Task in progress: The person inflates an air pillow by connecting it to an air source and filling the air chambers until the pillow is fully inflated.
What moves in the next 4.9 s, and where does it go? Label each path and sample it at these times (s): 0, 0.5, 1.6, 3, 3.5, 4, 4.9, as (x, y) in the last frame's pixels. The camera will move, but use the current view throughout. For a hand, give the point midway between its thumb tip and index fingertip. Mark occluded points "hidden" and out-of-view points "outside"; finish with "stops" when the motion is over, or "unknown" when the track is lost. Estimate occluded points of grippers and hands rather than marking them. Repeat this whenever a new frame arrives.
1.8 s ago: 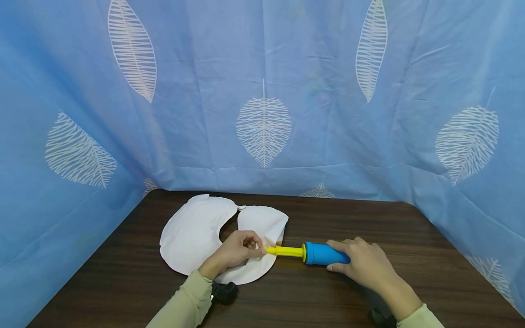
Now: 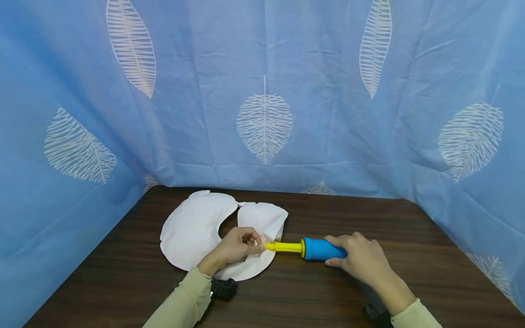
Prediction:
blue and yellow hand pump: (313, 249) (328, 248) (324, 249) (357, 248) (313, 249) (324, 248) (352, 248)
right hand: (331, 251) (349, 250) (344, 251) (379, 250) (333, 251) (346, 249) (375, 249)

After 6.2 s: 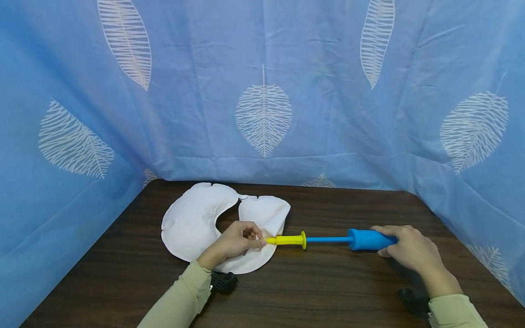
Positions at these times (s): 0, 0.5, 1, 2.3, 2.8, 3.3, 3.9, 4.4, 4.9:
blue and yellow hand pump: (356, 240) (349, 239) (312, 243) (347, 242) (315, 244) (340, 243) (356, 243) (316, 243) (333, 242)
right hand: (382, 239) (373, 239) (334, 246) (371, 242) (338, 246) (366, 244) (383, 244) (340, 245) (360, 242)

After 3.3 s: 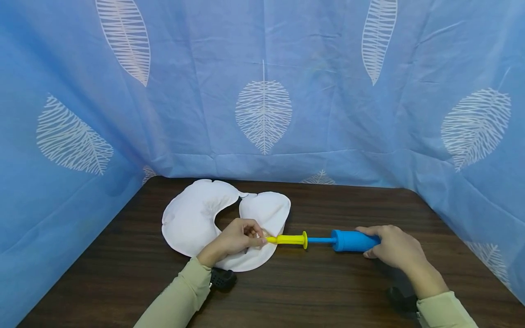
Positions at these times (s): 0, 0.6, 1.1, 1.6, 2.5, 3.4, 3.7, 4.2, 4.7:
blue and yellow hand pump: (340, 241) (356, 240) (316, 241) (332, 239) (335, 239) (342, 240) (354, 238) (316, 242) (330, 241)
right hand: (366, 241) (383, 242) (340, 242) (359, 240) (360, 241) (371, 241) (384, 238) (342, 246) (357, 243)

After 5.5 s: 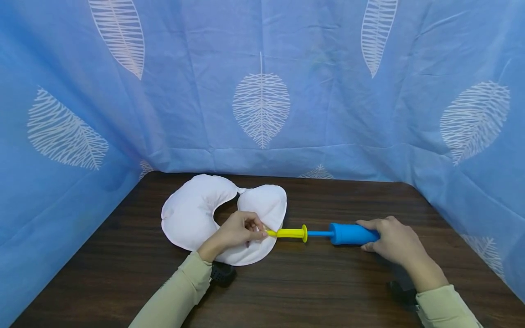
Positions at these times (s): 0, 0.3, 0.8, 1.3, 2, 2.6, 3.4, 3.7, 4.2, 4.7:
blue and yellow hand pump: (338, 234) (313, 236) (318, 236) (349, 234) (314, 234) (320, 234) (353, 237) (320, 236) (311, 235) (340, 236)
right hand: (364, 235) (339, 237) (345, 237) (378, 234) (341, 236) (347, 236) (378, 238) (347, 238) (338, 239) (368, 238)

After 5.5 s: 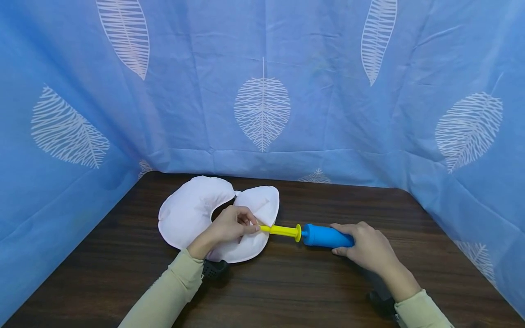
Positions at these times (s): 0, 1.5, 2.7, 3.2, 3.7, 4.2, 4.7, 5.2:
blue and yellow hand pump: (313, 235) (334, 235) (343, 233) (337, 234) (308, 235) (325, 235) (348, 236) (348, 237)
right hand: (338, 238) (360, 236) (370, 235) (362, 235) (331, 239) (352, 237) (375, 235) (376, 237)

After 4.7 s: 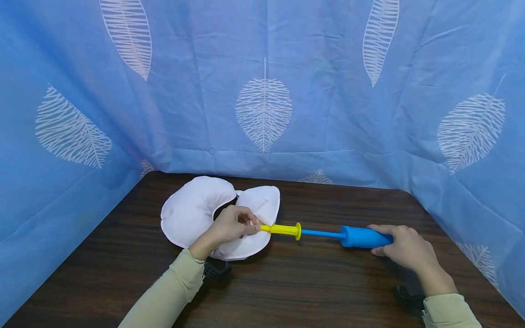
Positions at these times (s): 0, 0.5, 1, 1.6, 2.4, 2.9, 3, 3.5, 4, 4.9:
blue and yellow hand pump: (349, 237) (349, 238) (346, 238) (327, 237) (313, 238) (332, 238) (337, 238) (345, 238) (339, 237) (314, 238)
right hand: (376, 237) (377, 238) (374, 238) (354, 239) (339, 241) (360, 239) (365, 238) (373, 238) (366, 238) (340, 240)

